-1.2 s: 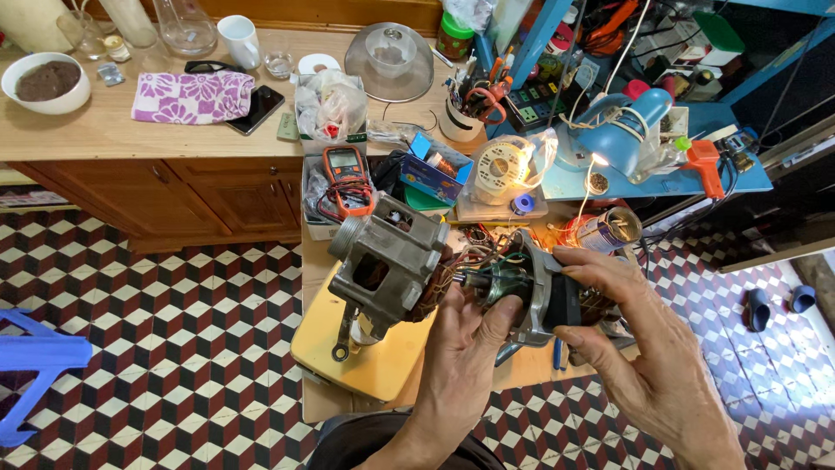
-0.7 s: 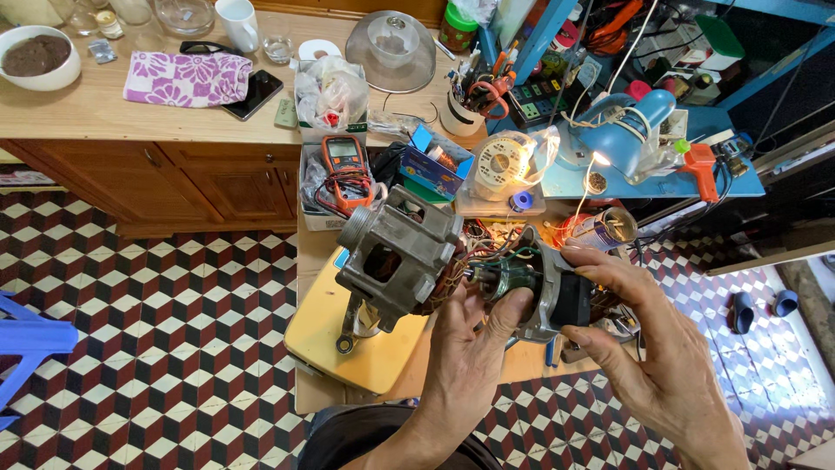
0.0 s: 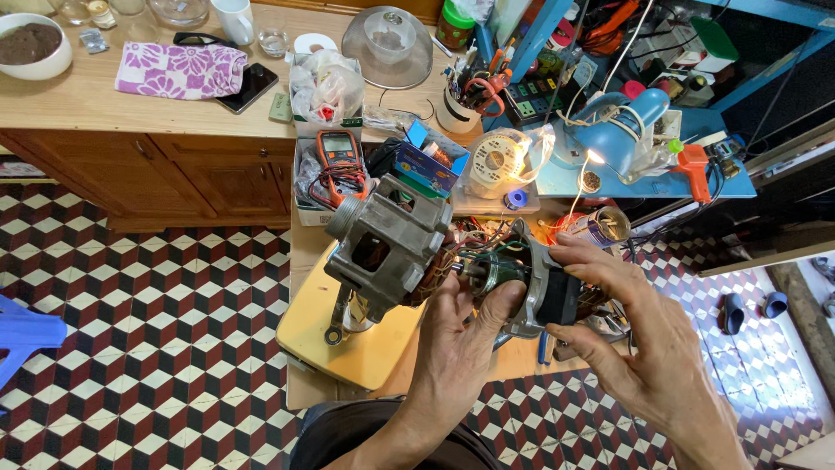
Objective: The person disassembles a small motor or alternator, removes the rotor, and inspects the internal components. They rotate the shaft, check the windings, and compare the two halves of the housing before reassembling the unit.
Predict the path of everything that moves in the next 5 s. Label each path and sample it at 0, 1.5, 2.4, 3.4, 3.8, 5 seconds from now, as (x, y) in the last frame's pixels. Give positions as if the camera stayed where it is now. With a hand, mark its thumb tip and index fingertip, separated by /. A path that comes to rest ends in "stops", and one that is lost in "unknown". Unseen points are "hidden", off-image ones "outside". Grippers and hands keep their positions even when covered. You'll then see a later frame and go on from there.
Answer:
motor half with green rotor and black block: (531, 283) (526, 270) (517, 273) (513, 275) (500, 275) (497, 273)
left hand: (509, 293)/(492, 281) (502, 278)/(494, 273) (499, 278)/(490, 280) (491, 280)/(489, 282) (475, 276)/(467, 287) (466, 273)/(477, 271)
right hand: (550, 335)/(574, 270) (575, 294)/(560, 248) (552, 316)/(560, 240) (539, 318)/(548, 251) (535, 320)/(541, 245) (525, 329)/(551, 226)

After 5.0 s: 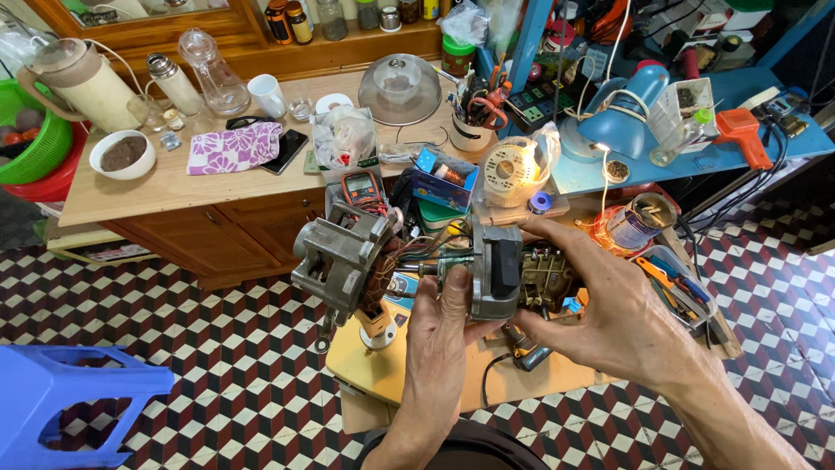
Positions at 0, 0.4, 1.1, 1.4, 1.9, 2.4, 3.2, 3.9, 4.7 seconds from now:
motor half with green rotor and black block: (485, 272) (493, 265) (509, 257) (515, 263) (517, 258) (517, 252) (518, 253) (517, 251) (505, 242)
left hand: (449, 275)/(475, 274) (459, 268)/(480, 269) (484, 266)/(492, 271) (488, 269)/(491, 276) (490, 268)/(495, 276) (494, 265)/(501, 276) (485, 262)/(502, 272) (484, 261)/(507, 273) (476, 260)/(497, 262)
right hand: (522, 324)/(529, 217) (533, 316)/(534, 217) (546, 294)/(537, 221) (548, 301)/(545, 226) (560, 296)/(547, 219) (550, 289)/(531, 227) (570, 274)/(553, 220) (547, 298)/(534, 232) (545, 260)/(531, 210)

